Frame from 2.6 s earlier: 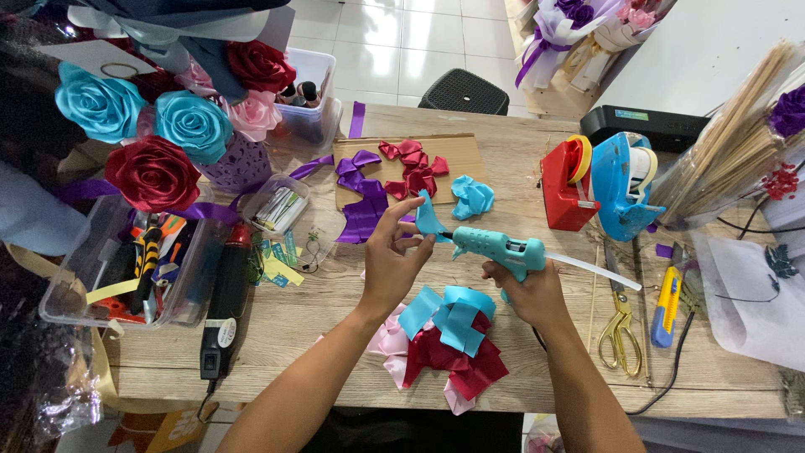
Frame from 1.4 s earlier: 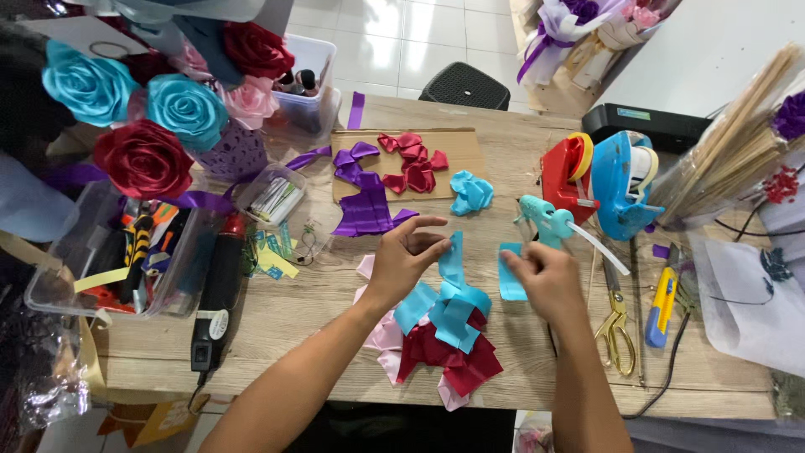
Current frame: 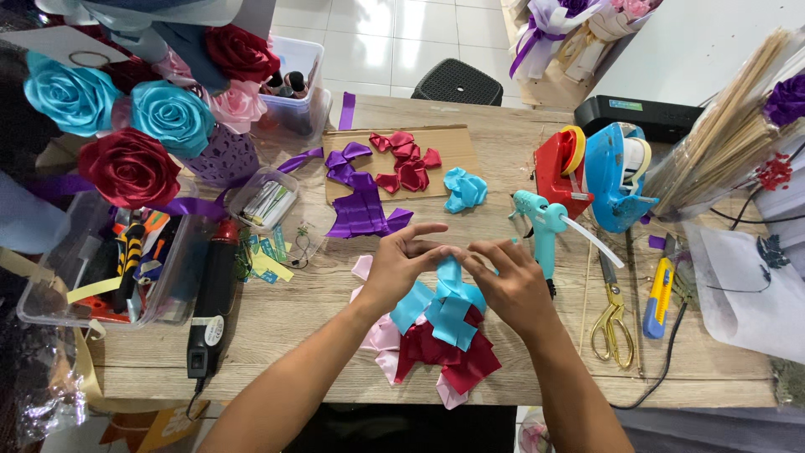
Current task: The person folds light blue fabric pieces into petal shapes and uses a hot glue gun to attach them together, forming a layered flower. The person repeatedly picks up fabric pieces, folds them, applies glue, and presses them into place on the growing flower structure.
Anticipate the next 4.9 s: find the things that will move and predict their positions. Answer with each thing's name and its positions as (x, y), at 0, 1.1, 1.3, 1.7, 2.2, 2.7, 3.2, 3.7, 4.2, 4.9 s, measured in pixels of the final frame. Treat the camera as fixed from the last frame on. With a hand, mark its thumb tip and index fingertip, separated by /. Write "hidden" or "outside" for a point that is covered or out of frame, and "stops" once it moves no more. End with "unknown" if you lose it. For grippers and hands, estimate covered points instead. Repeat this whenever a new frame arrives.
light blue satin ribbon piece: (449, 271) (456, 274) (457, 274) (451, 262) (440, 250) (459, 240) (448, 234) (454, 242) stops
left hand: (451, 251)/(448, 226) (459, 259)/(447, 223) (460, 261)/(446, 225) (449, 243)/(432, 213) (433, 230)/(412, 203) (460, 260)/(444, 217) (452, 252)/(434, 214) (456, 262)/(441, 214) (456, 267)/(443, 216) (466, 268)/(449, 224)
right hand: (473, 257)/(453, 253) (461, 259)/(459, 260) (462, 260)/(462, 253) (474, 251)/(466, 243) (457, 268)/(447, 277) (468, 258)/(465, 262) (462, 258)/(459, 263) (463, 257)/(463, 257) (462, 264)/(466, 245) (464, 262)/(465, 254)

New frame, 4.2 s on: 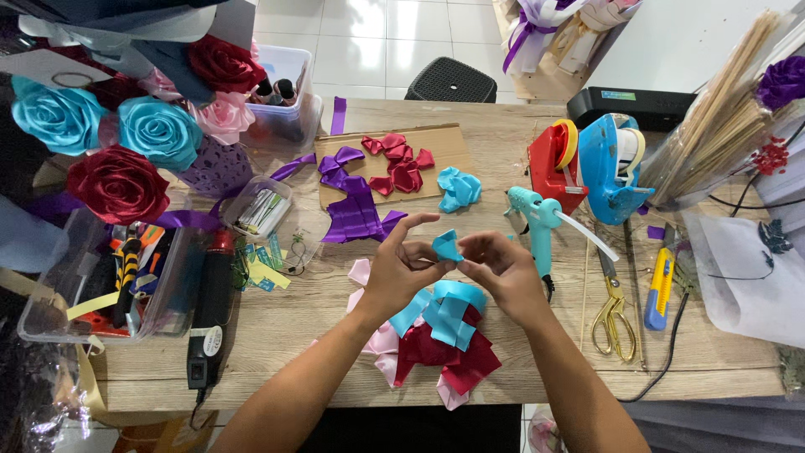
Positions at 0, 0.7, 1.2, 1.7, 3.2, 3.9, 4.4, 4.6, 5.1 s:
light blue satin ribbon piece: (447, 247) (446, 244) (451, 248) (448, 245) (455, 204) (430, 210) stops
light blue satin ribbon piece: (449, 320) (449, 320) (449, 320) (449, 320) (449, 320) (449, 320) (449, 320) (449, 320) (456, 296)
left hand: (451, 267)/(436, 217) (461, 268)/(441, 224) (465, 268)/(456, 248) (447, 250)/(448, 239) (433, 255)/(425, 253) (426, 276)/(428, 272) (434, 271)/(434, 269) (435, 267)/(433, 267) (453, 295)/(458, 273)
right hand: (457, 264)/(461, 244) (459, 261)/(459, 253) (461, 251)/(460, 252) (463, 253)/(463, 235) (474, 206)/(471, 201) (468, 250)/(466, 250) (479, 262)/(466, 262) (459, 285)/(462, 280) (470, 280)/(464, 280)

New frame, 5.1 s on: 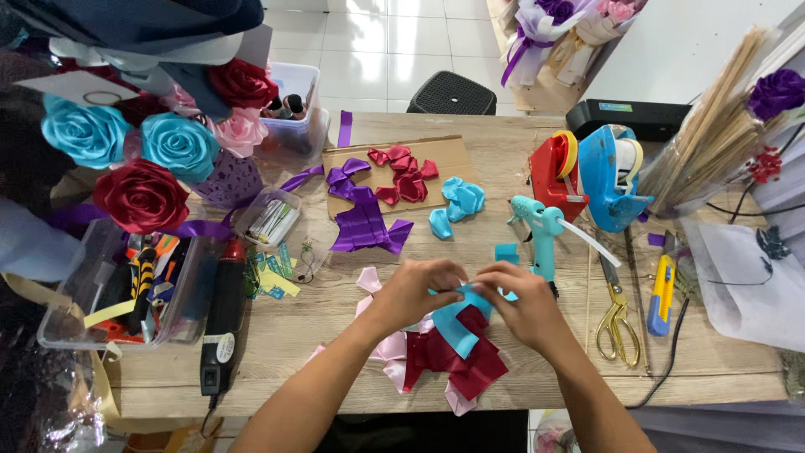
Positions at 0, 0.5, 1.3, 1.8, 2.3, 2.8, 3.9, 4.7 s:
teal hot glue gun: (540, 224) (542, 221) (508, 241) (508, 242) (505, 241) (504, 245) (492, 251) (543, 223)
light blue satin ribbon piece: (463, 301) (439, 256) (439, 247) (442, 249) (441, 249) (422, 224) (414, 220) (443, 240)
left hand: (460, 300)/(465, 278) (442, 244)/(440, 237) (434, 248)/(435, 230) (437, 250)/(440, 232) (438, 252)/(440, 233) (422, 236)/(412, 207) (417, 234)/(402, 203) (438, 249)/(433, 222)
right hand: (476, 286)/(471, 285) (525, 232)/(542, 230) (486, 253)/(487, 265) (486, 250)/(492, 269) (482, 251)/(493, 270) (481, 254)/(489, 273) (476, 261)/(485, 273) (517, 244)/(550, 241)

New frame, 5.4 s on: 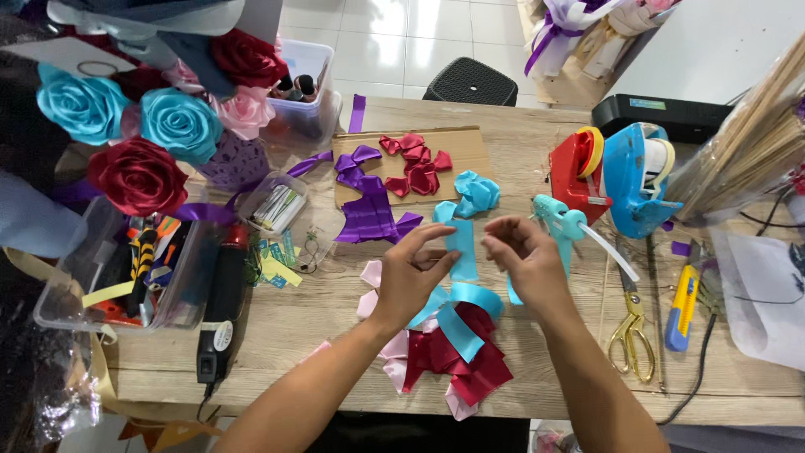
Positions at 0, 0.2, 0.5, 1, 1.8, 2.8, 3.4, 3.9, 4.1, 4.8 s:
left hand: (458, 254)/(454, 228) (461, 260)/(463, 236) (457, 260)/(459, 238) (453, 253)/(458, 240) (462, 254)/(461, 238) (460, 268)/(452, 223) (465, 264)/(453, 229) (448, 244)/(448, 235) (446, 240)/(446, 233) (455, 252)/(447, 223)
right hand: (484, 240)/(486, 228) (482, 248)/(485, 237) (476, 254)/(482, 246) (473, 258)/(475, 249) (469, 260)/(462, 259) (467, 257)/(466, 255) (470, 258)/(468, 260) (476, 252)/(478, 239) (465, 263)/(460, 255) (471, 261)/(466, 251)

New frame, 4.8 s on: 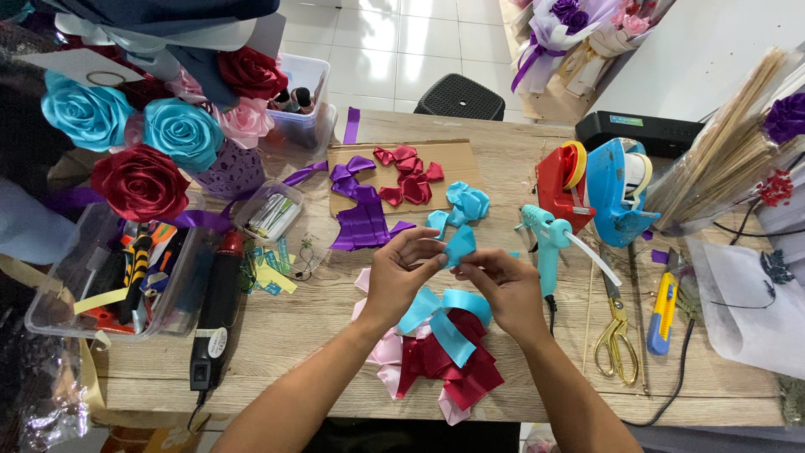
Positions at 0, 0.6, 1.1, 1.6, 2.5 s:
light blue satin ribbon piece: (459, 247) (465, 247) (464, 249) (465, 256) (468, 265)
left hand: (448, 260)/(439, 231) (464, 279)/(448, 239) (455, 269)/(442, 238) (462, 275)/(446, 240) (465, 282)/(460, 271)
right hand: (462, 268)/(458, 258) (467, 263)/(472, 256) (462, 265)/(482, 249) (460, 265)/(483, 245) (471, 260)/(474, 264)

